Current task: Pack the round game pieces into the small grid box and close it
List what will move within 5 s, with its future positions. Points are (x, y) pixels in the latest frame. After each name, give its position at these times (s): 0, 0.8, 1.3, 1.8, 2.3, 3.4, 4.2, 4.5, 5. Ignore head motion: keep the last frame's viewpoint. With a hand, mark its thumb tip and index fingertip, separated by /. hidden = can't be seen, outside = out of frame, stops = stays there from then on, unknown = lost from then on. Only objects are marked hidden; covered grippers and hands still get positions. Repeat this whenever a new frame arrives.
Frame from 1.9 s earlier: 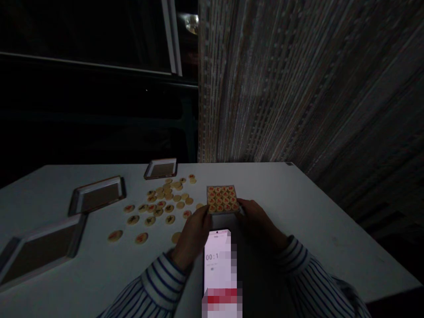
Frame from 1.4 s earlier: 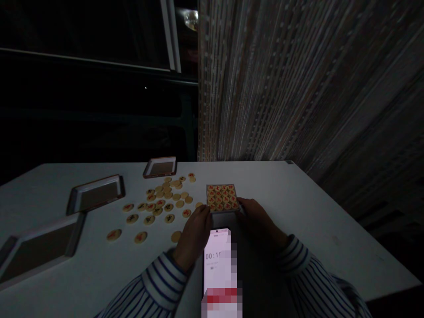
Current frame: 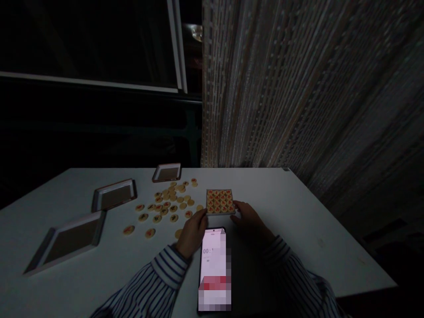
left hand: (206, 218)/(209, 209) (207, 219)/(211, 210) (207, 218)/(211, 209) (205, 218)/(208, 209) (186, 212)/(191, 210) (136, 183)/(139, 181) (150, 179)/(153, 179) (152, 179)/(156, 179) (152, 178)/(157, 179)
right hand: (234, 217)/(232, 203) (235, 211)/(228, 203) (235, 211)/(230, 203) (238, 212)/(237, 202) (240, 202)/(239, 199) (192, 179)/(189, 182) (178, 177)/(179, 181) stops

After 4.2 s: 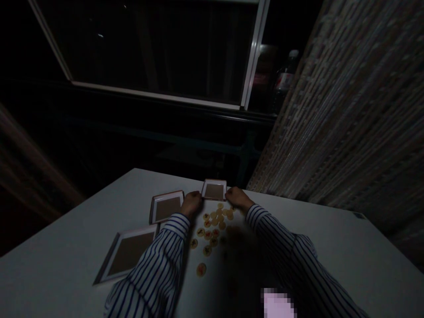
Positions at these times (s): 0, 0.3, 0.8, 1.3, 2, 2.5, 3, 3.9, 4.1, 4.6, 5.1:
small printed Chinese chess box lid: (214, 190) (214, 190) (214, 189) (215, 188) (222, 196) (233, 202) (240, 206) (245, 210) (244, 216) stops
left hand: (202, 195)/(202, 193) (203, 194)/(206, 195) (204, 194)/(207, 194) (202, 196)/(204, 192) (208, 207)/(206, 200) (215, 212)/(213, 205) (227, 203)/(225, 199) (233, 199)/(229, 190) (233, 198)/(229, 188) (243, 207)/(244, 193) (243, 210)/(242, 195)
right hand: (227, 196)/(227, 200) (225, 195)/(227, 198) (226, 196)/(226, 200) (229, 193)/(228, 198) (241, 205)/(238, 201) (255, 228)/(252, 205) (265, 218)/(260, 206) (265, 206)/(264, 191) (265, 206)/(260, 194) (264, 210)/(258, 198) (263, 212)/(258, 199)

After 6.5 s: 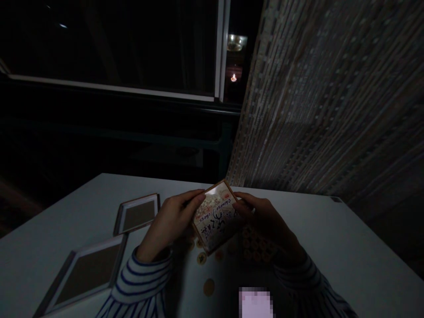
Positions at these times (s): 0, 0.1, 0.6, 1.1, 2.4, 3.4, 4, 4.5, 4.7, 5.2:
small printed Chinese chess box lid: (217, 217) (219, 217) (220, 217) (221, 219) (218, 208) (221, 215) (220, 217) stops
left hand: (204, 197)/(209, 191) (206, 199)/(210, 192) (212, 208)/(211, 188) (211, 210)/(217, 195) (203, 199)/(204, 189) (208, 206)/(207, 188) (213, 208)/(218, 194) (203, 203)/(206, 190) (201, 200)/(203, 188) (200, 198)/(200, 187)
right hand: (237, 205)/(230, 196) (237, 205)/(230, 197) (233, 209)/(223, 200) (231, 213)/(224, 204) (238, 205)/(232, 191) (232, 209)/(224, 200) (228, 212)/(222, 205) (238, 207)/(234, 194) (239, 206)/(236, 190) (239, 205)/(236, 189)

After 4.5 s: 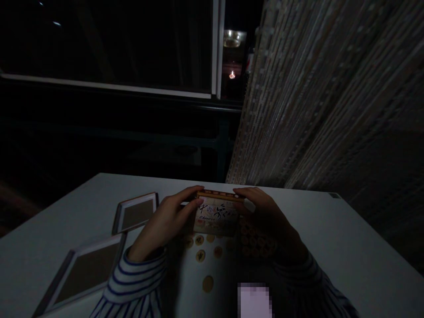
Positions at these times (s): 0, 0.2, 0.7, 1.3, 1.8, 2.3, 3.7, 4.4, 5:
small printed Chinese chess box lid: (217, 214) (217, 213) (216, 212) (221, 203) (218, 192) (228, 191) (266, 189) (279, 187) (264, 193)
left hand: (202, 201)/(204, 188) (199, 198)/(202, 186) (198, 196)/(199, 185) (209, 208)/(200, 177) (205, 196)/(197, 174) (215, 204)/(207, 175) (248, 216)/(245, 191) (262, 204)/(253, 184) (248, 190)/(246, 187)
right hand: (237, 205)/(232, 191) (238, 203)/(235, 187) (237, 202)/(235, 186) (242, 196)/(240, 180) (242, 203)/(242, 183) (253, 217)/(253, 192) (294, 224)/(293, 196) (310, 213)/(302, 191) (285, 200)/(281, 187)

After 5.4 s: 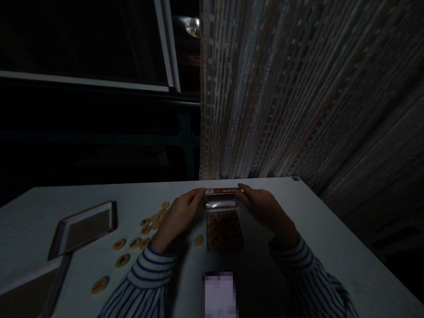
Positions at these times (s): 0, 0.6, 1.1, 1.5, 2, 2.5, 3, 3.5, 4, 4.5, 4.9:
small printed Chinese chess box lid: (221, 194) (222, 198) (223, 199) (223, 201) (224, 202) (224, 204) (224, 205) (225, 210) (227, 216) (226, 219) (225, 220)
left hand: (204, 190)/(209, 191) (207, 194)/(211, 195) (209, 195)/(213, 197) (210, 197)/(212, 199) (210, 198)/(213, 201) (210, 200)/(212, 203) (210, 203)/(213, 208) (211, 207)/(214, 210) (212, 215)/(214, 214) (212, 221)/(213, 219) (211, 226)/(213, 219)
right hand: (239, 195)/(237, 186) (237, 198)/(237, 189) (238, 199)/(237, 192) (238, 200)/(238, 195) (239, 202)/(240, 199) (239, 206)/(241, 203) (239, 209)/(243, 207) (240, 214)/(245, 211) (243, 222)/(245, 217) (243, 227)/(245, 221) (245, 232)/(244, 223)

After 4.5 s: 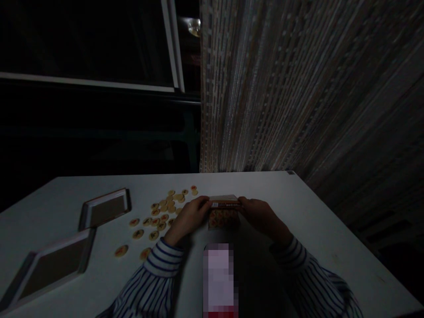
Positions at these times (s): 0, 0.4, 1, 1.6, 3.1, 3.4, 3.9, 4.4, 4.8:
small printed Chinese chess box lid: (224, 201) (223, 203) (223, 205) (223, 206) (223, 210) stops
left hand: (211, 201)/(213, 202) (211, 205)/(213, 202) (211, 211)/(214, 206) (210, 218)/(212, 211) (211, 227)/(215, 219) (211, 229)/(214, 221) (211, 230)/(216, 226) (210, 232)/(216, 227) (214, 229)/(216, 227)
right hand: (238, 208)/(241, 204) (240, 213)/(240, 206) (243, 219)/(238, 209) (244, 222)/(237, 213) (244, 229)/(237, 221) (243, 231)/(237, 222) (243, 231)/(237, 224) (244, 229)/(237, 222) (242, 228)/(234, 222)

